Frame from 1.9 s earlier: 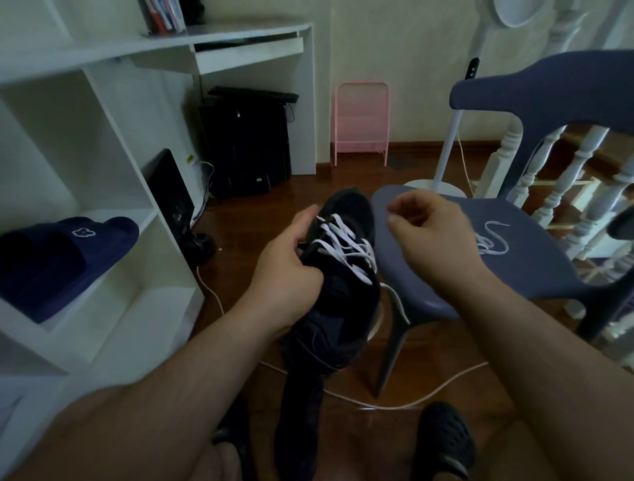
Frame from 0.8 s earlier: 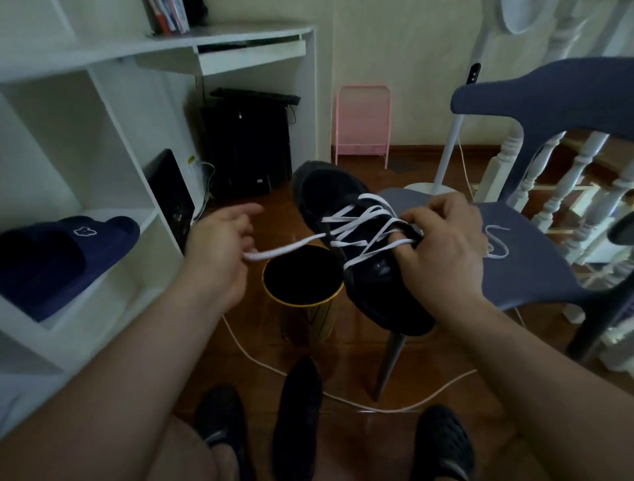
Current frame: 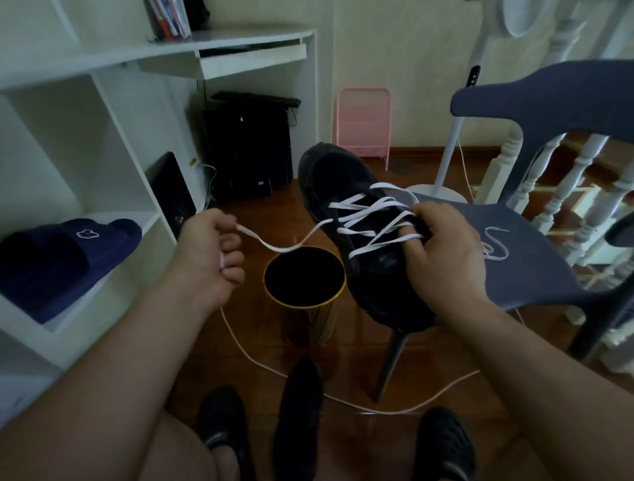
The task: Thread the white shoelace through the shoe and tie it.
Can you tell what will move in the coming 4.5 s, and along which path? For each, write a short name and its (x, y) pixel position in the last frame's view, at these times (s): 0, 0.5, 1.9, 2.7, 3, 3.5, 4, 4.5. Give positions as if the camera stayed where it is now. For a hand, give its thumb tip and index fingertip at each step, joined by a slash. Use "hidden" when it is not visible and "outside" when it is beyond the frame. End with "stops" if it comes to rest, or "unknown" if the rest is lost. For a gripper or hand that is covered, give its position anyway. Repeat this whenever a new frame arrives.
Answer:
black sneaker: (369, 238) (357, 246) (356, 243) (326, 218) (339, 235) (343, 263) (343, 271) (345, 273)
white shoelace: (362, 220) (356, 228) (340, 245) (353, 254) (348, 246) (351, 253) stops
left hand: (233, 226)/(225, 229) (317, 230)/(316, 236) (265, 220)/(298, 227) (342, 240)/(343, 237) (316, 219)/(319, 214) (350, 243)/(348, 240) (354, 234)/(355, 227) (345, 243)/(346, 222)
right hand: (409, 221)/(406, 217) (398, 227)/(395, 225) (404, 222)/(403, 220) (389, 223)/(394, 242) (405, 217)/(407, 239) (378, 241)/(368, 226) (370, 245)/(363, 226) (368, 245)/(359, 219)

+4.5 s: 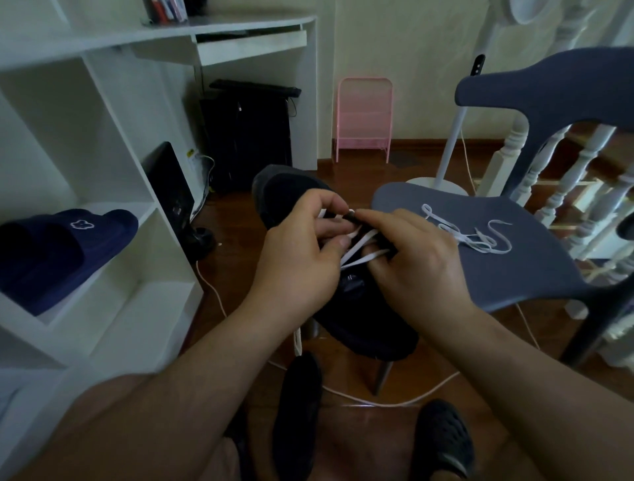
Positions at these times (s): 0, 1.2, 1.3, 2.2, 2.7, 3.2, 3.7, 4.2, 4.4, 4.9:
black sneaker: (347, 266) (340, 216) (340, 217) (340, 224) (331, 212) (329, 212) (334, 223) (319, 207) (323, 206) (341, 213)
white shoelace: (357, 246) (343, 203) (343, 204) (344, 216) (337, 206) (336, 206) (342, 214) (332, 197) (334, 204) (346, 218)
left hand: (346, 235)/(348, 212) (298, 227)/(301, 225) (299, 230)/(301, 226) (294, 221)/(294, 223) (281, 214)/(282, 216) (277, 212)/(279, 216) (289, 218)/(291, 221) (266, 208)/(268, 216) (272, 210)/(274, 212) (291, 219)/(293, 217)
right hand: (370, 237)/(362, 210) (383, 222)/(369, 210) (376, 223)/(371, 212) (374, 231)/(375, 230) (404, 252)/(404, 249) (401, 240)/(407, 252) (373, 229)/(374, 236) (406, 226)/(413, 225) (418, 193)/(414, 203) (375, 203)/(354, 179)

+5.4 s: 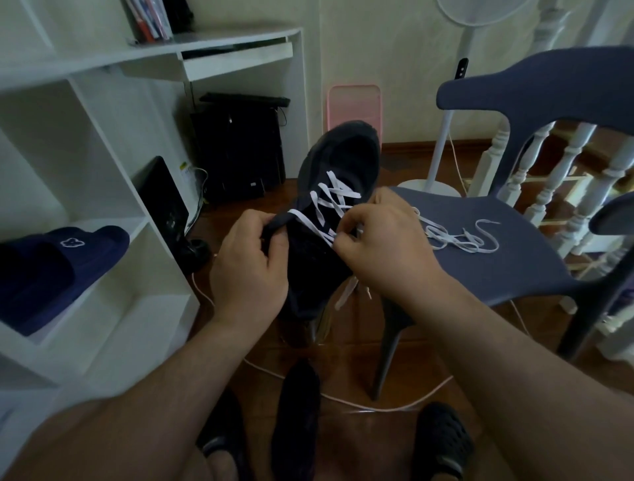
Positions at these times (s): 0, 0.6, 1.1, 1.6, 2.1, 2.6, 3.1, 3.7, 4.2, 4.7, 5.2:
black sneaker: (322, 216) (327, 206) (329, 204) (328, 202) (331, 207) (333, 212) (342, 216) (358, 237) (312, 214) (331, 211) (324, 216)
white shoelace: (326, 208) (330, 198) (330, 197) (330, 195) (333, 197) (330, 204) (339, 206) (347, 225) (314, 198) (331, 201) (323, 208)
left hand: (279, 227)/(278, 224) (282, 223)/(282, 222) (285, 222)/(286, 221) (283, 219)/(282, 220) (290, 225)/(289, 223) (293, 229)/(294, 226) (303, 235)/(301, 232) (323, 242)/(325, 248) (271, 221)/(274, 231) (276, 207)/(287, 214) (276, 226)/(267, 209)
right hand: (342, 230)/(339, 234) (341, 213)/(335, 213) (336, 220)/(332, 212) (338, 215)/(323, 201) (339, 218)/(335, 213) (332, 213)/(330, 200) (343, 212)/(338, 209) (346, 203)/(353, 189) (339, 234)/(365, 238) (374, 219)/(389, 226) (377, 215)/(387, 212)

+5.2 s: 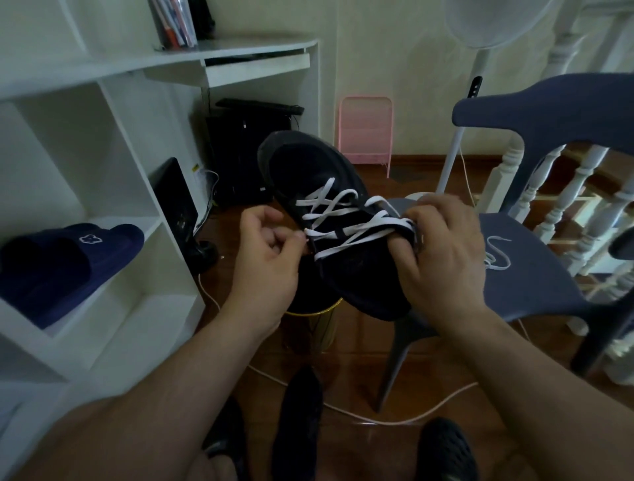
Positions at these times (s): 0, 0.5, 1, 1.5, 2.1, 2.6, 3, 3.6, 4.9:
black sneaker: (345, 226) (353, 227) (360, 243) (341, 246) (347, 243) (345, 253) (348, 257) (367, 237) (357, 302)
white shoelace: (345, 218) (347, 225) (347, 221) (337, 224) (335, 222) (337, 231) (339, 237) (358, 218) (345, 249)
left hand: (297, 233)/(290, 217) (264, 321)/(280, 311) (301, 221)/(304, 242) (281, 225)/(293, 238) (203, 219)/(220, 217) (299, 231)/(299, 243) (311, 242)/(304, 271) (214, 193)/(252, 218) (322, 227)/(325, 245)
right hand: (398, 228)/(407, 225) (410, 224)/(430, 201) (396, 234)/(400, 239) (390, 242)/(389, 232) (393, 234)/(389, 220) (402, 244)/(404, 243) (398, 241)/(412, 251) (419, 230)/(441, 246) (379, 259)/(370, 240)

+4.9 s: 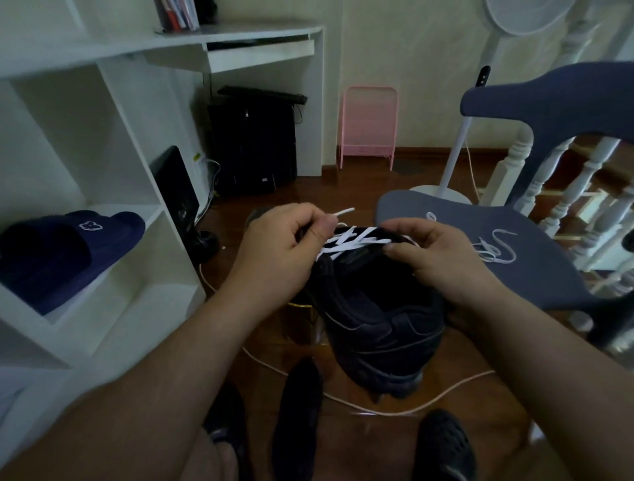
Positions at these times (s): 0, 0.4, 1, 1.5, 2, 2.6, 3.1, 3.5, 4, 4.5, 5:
black sneaker: (362, 293) (359, 278) (362, 268) (350, 246) (357, 241) (362, 261) (357, 276) (355, 279) (356, 284) (357, 280) (351, 276)
white shoelace: (351, 238) (366, 238) (371, 234) (365, 227) (361, 223) (357, 230) (356, 237) (354, 241) (355, 248) (349, 235) (348, 233)
left hand: (328, 215)/(330, 234) (337, 223)/(342, 244) (361, 239)/(378, 236) (389, 270)/(383, 274) (346, 237)/(353, 230) (348, 244)/(346, 253) (352, 241)/(353, 254) (348, 229)/(348, 245) (350, 237)/(355, 252) (348, 237)/(360, 244) (346, 237)/(355, 258)
right hand: (384, 249)/(376, 229) (394, 253)/(391, 215) (408, 247)/(421, 227) (414, 224)/(432, 199) (411, 219)/(436, 202) (399, 229)/(415, 220) (378, 244)/(390, 229) (375, 244)/(385, 233) (378, 246)/(382, 236) (373, 239)/(376, 231) (373, 238)/(368, 228)

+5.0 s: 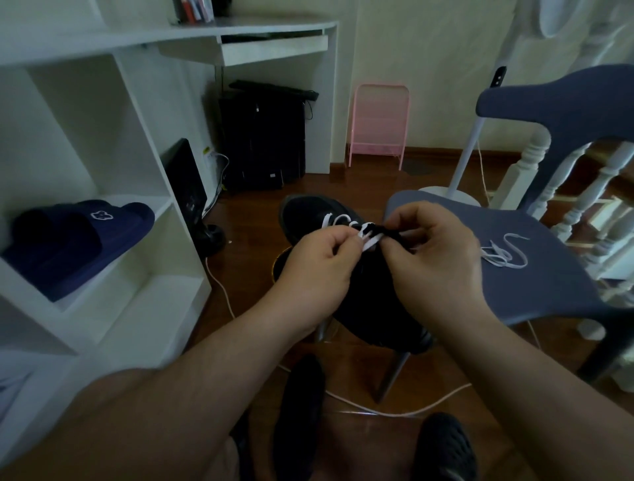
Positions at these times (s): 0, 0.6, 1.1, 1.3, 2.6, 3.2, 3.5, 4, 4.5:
black sneaker: (363, 275) (359, 274) (352, 286) (355, 286) (367, 288) (363, 272) (358, 263) (365, 260) (366, 255)
white shoelace: (361, 231) (354, 231) (360, 249) (360, 247) (375, 248) (366, 224) (364, 221) (364, 217) (367, 215)
left hand: (359, 235)/(367, 257) (365, 231)/(372, 240) (359, 242)/(361, 260) (353, 237)/(363, 245) (378, 242)/(371, 274) (362, 222)/(369, 244) (352, 212)/(366, 226) (360, 213)/(373, 217) (368, 214)/(376, 224)
right hand: (386, 238)/(383, 227) (383, 236)/(370, 228) (370, 254)/(364, 233) (373, 250)/(365, 230) (379, 251)/(387, 225) (388, 228)/(395, 206) (393, 226)/(393, 207) (389, 225)/(393, 212) (396, 222)/(394, 209)

